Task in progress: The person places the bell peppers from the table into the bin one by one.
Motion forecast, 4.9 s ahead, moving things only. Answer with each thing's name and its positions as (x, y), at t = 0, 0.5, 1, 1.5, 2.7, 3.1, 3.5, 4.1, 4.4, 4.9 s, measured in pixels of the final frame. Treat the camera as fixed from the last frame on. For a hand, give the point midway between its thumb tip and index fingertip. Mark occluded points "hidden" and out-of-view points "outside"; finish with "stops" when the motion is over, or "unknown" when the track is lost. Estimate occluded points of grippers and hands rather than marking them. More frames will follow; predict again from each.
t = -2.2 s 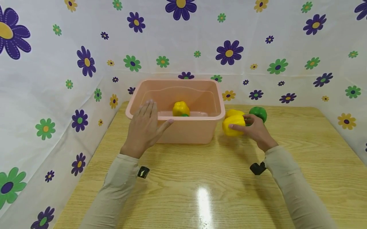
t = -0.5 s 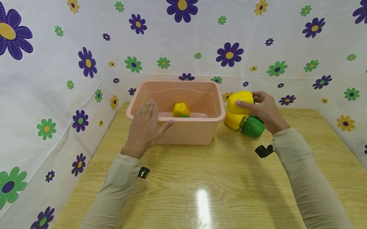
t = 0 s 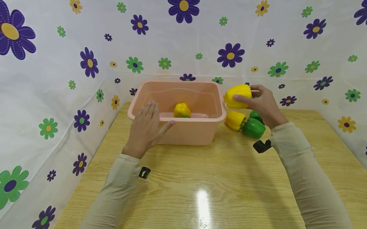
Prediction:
yellow bell pepper: (238, 97) (233, 93) (229, 91) (225, 90) (197, 112) stops
right hand: (232, 93) (227, 89) (223, 87) (219, 87) (221, 82) (222, 82) (228, 82) (238, 86) (242, 90) (243, 96)

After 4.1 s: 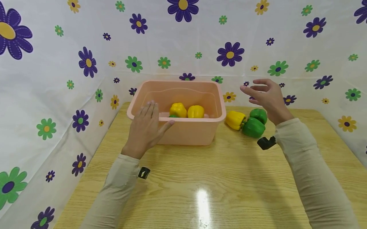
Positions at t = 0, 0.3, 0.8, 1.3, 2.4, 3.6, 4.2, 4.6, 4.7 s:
right hand: (238, 86) (242, 90) (243, 96) (246, 101) (250, 114) (246, 120) stops

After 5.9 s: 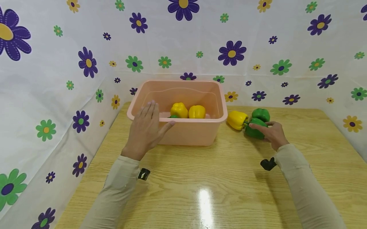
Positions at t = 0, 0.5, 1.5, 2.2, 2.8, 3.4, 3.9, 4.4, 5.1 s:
green bell pepper: (256, 129) (257, 129) (259, 121) (255, 110) (251, 98) (243, 91) (235, 86) (228, 85) (222, 84)

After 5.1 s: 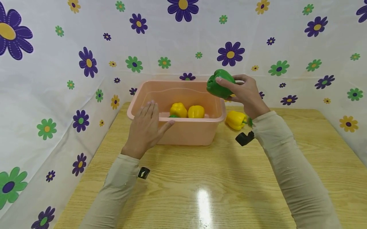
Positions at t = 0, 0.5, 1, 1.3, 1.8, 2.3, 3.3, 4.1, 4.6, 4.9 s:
green bell pepper: (221, 84) (217, 84) (216, 86) (216, 86) (206, 92) hidden hidden hidden hidden hidden
green bell pepper: (250, 122) (250, 122) (250, 122) (250, 122) (250, 122) (250, 122) (250, 122) (250, 122) (250, 122) (256, 113)
right hand: (216, 81) (213, 81) (212, 83) (212, 83) (212, 83) (216, 81) (240, 85) (254, 99) (253, 106) (251, 110)

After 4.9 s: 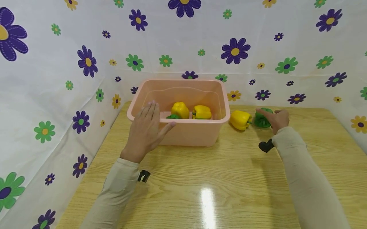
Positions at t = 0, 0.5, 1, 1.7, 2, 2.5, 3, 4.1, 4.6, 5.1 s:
green bell pepper: (263, 118) (263, 119) (263, 118) (264, 119) (266, 118) (268, 113) (267, 103) (252, 84) (242, 82) (234, 81)
right hand: (256, 109) (254, 114) (254, 115) (255, 116) (257, 115) (258, 109) (256, 100) (243, 83) (234, 80) (226, 80)

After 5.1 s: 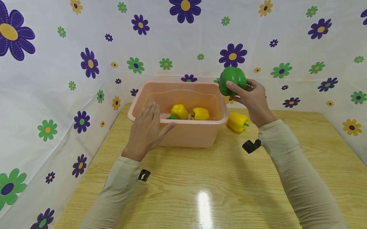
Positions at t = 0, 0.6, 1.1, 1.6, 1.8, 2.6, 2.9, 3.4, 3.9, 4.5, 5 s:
green bell pepper: (232, 81) (228, 82) (224, 83) (165, 111) stops
right hand: (224, 83) (220, 84) (217, 85) (217, 83) (218, 82) (230, 84) (235, 89) (241, 97) (240, 107) (237, 113) (235, 116)

